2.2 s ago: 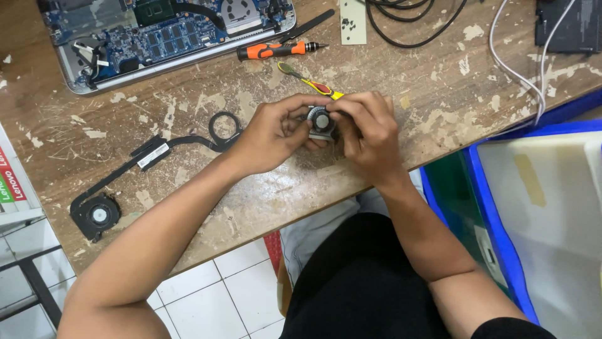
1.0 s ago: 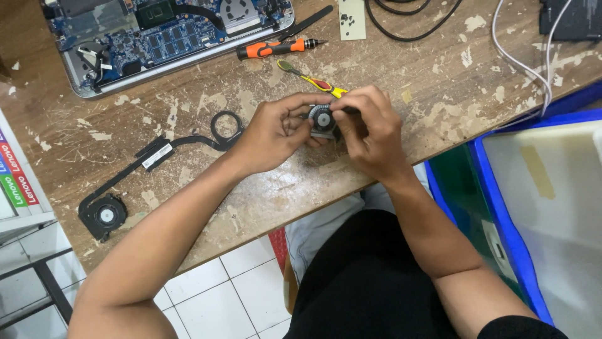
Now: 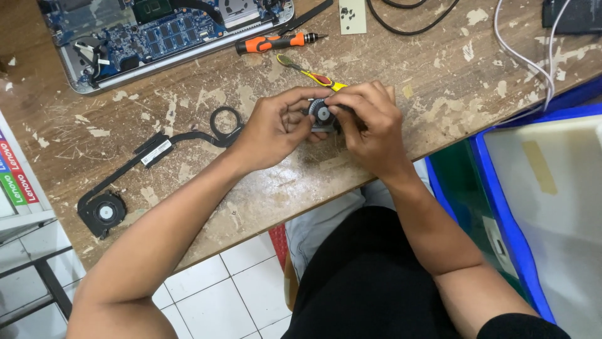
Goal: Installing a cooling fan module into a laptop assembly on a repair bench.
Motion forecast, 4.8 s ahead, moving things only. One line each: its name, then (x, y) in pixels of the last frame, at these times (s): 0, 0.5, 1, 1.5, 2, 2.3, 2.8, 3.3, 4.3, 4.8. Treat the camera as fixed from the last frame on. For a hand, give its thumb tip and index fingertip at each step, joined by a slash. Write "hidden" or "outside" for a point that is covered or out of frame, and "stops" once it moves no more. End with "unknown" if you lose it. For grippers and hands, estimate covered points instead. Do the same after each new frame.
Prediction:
small black blower fan: (324, 114) (320, 114) (325, 108) (321, 97) (325, 104) (325, 104) (325, 103) (318, 91) (323, 99) (321, 94)
left hand: (311, 123)/(330, 94) (317, 122)/(335, 92) (317, 121)/(328, 83) (312, 110)/(320, 71) (317, 128)/(332, 83) (317, 128)/(331, 82) (316, 125)/(329, 79) (310, 113)/(318, 67) (312, 116)/(327, 73) (309, 113)/(321, 69)
right hand: (330, 104)/(326, 102) (321, 118)/(319, 115) (335, 101)/(332, 98) (326, 111)/(323, 111) (324, 114)/(320, 111) (336, 100)/(334, 96) (323, 113)/(321, 111) (328, 106)/(324, 103) (321, 119)/(319, 119) (335, 101)/(330, 99)

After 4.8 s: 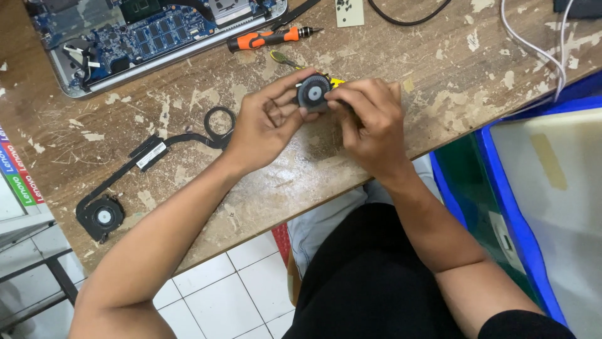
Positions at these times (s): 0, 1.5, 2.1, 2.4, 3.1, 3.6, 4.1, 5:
left hand: (305, 113)/(315, 67) (309, 111)/(326, 79) (303, 103)/(317, 69) (309, 110)/(326, 77) (311, 113)/(326, 82) (302, 102)/(316, 69) (300, 99)/(310, 64) (307, 127)/(322, 83)
right hand: (330, 100)/(325, 98) (321, 112)/(318, 111) (327, 104)/(324, 101) (317, 117)/(315, 113) (321, 112)/(319, 110) (343, 96)/(338, 91) (329, 101)/(324, 98) (317, 119)/(314, 115)

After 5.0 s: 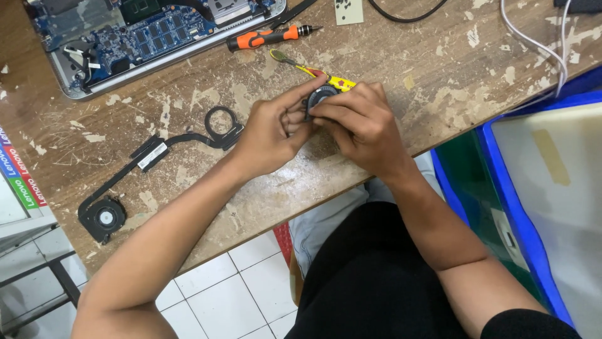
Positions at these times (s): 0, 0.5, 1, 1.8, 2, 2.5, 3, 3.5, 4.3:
small black blower fan: (322, 100) (327, 111) (315, 94) (314, 111) (314, 110) (319, 118) (312, 105) (312, 106) (311, 93)
left hand: (307, 126)/(321, 82) (317, 130)/(328, 89) (309, 113)/(313, 67) (323, 127)/(321, 85) (321, 130)/(316, 86) (322, 135)/(320, 96) (319, 120)/(309, 82) (319, 121)/(307, 84) (309, 114)/(311, 71)
right hand: (316, 117)/(313, 114) (335, 97)/(333, 91) (328, 100)/(326, 98) (329, 99)/(326, 93) (331, 97)/(328, 91) (338, 90)/(335, 86) (340, 98)/(338, 92) (343, 94)/(339, 89) (326, 100)/(325, 101)

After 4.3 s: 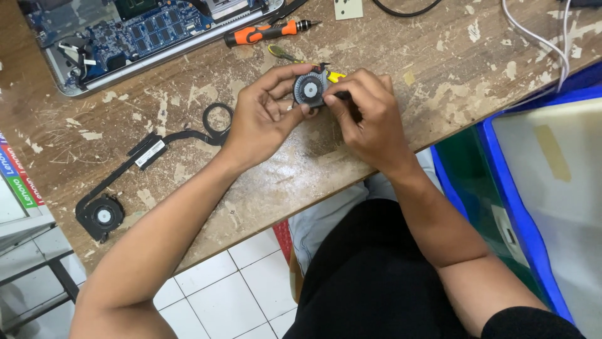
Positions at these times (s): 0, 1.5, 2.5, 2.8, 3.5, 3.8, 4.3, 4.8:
small black blower fan: (310, 89) (311, 87) (321, 97) (320, 108) (319, 97) (317, 95) stops
left hand: (309, 110)/(311, 67) (316, 115)/(310, 62) (320, 126)/(333, 81) (319, 123)/(334, 84) (314, 112)/(319, 67) stops
right hand: (326, 96)/(325, 97) (325, 105)/(323, 99) (327, 106)/(314, 106) (327, 100)/(323, 94) (338, 91)/(336, 84) (338, 88)/(336, 82) (341, 89)/(338, 83) (349, 80)/(346, 73)

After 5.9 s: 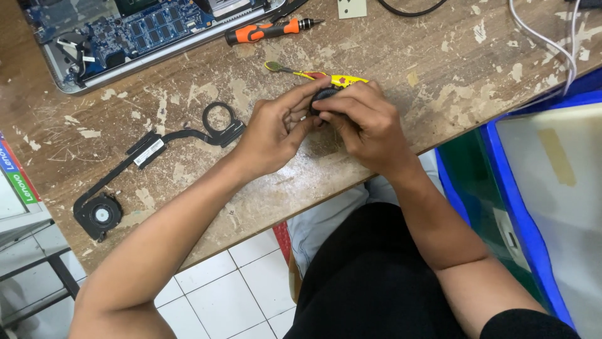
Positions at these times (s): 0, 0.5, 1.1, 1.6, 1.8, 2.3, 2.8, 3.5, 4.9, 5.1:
small black blower fan: (323, 98) (323, 99) (314, 92) (316, 104) (315, 105) (315, 104) (314, 98) (311, 103) (305, 101) (307, 96)
black tape strip: hidden hidden (354, 94) (360, 91) (355, 94) (354, 92) (352, 93) (347, 100) stops
left hand: (316, 122)/(327, 80) (303, 108)/(322, 68) (313, 106)/(314, 68) (323, 118)/(323, 75) (324, 119)/(322, 78) (326, 116)/(321, 79) (312, 104)/(316, 72) (316, 109)/(310, 85) (314, 106)/(308, 72) (312, 108)/(309, 73)
right hand: (319, 112)/(313, 104) (314, 116)/(314, 113) (339, 93)/(337, 88) (346, 86)/(340, 85) (337, 90)/(335, 89) (337, 90)/(335, 89) (336, 91)/(336, 93) (330, 97)/(329, 95) (326, 98)/(324, 94) (328, 96)/(326, 89)

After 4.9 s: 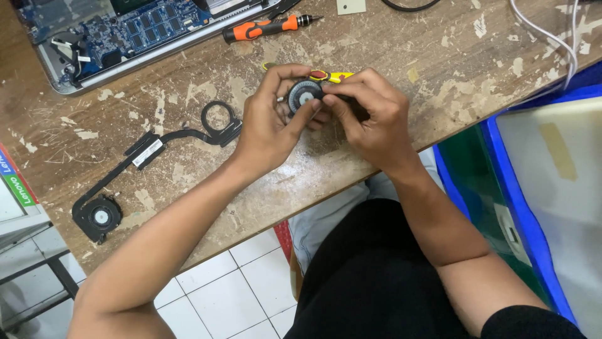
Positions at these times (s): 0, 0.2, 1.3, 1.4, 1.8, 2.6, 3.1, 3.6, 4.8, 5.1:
small black blower fan: (306, 98) (307, 93) (313, 102) (313, 103) (310, 100) (310, 97) (310, 103) (309, 101) (308, 118) (309, 108)
left hand: (314, 103)/(307, 68) (313, 105)/(309, 70) (328, 109)/(329, 79) (328, 108)/(329, 79) (320, 110)/(325, 74) (318, 109)/(327, 72) (320, 108)/(329, 77) (317, 112)/(323, 82) (319, 122)/(332, 97) (324, 117)/(320, 81)
right hand: (326, 95)/(324, 90) (328, 92)/(326, 86) (330, 92)/(337, 96) (330, 91)/(337, 95) (329, 92)/(335, 98) (329, 93)/(338, 101) (325, 95)/(335, 102) (324, 94)/(336, 102) (323, 107)/(331, 111) (327, 99)/(340, 107)

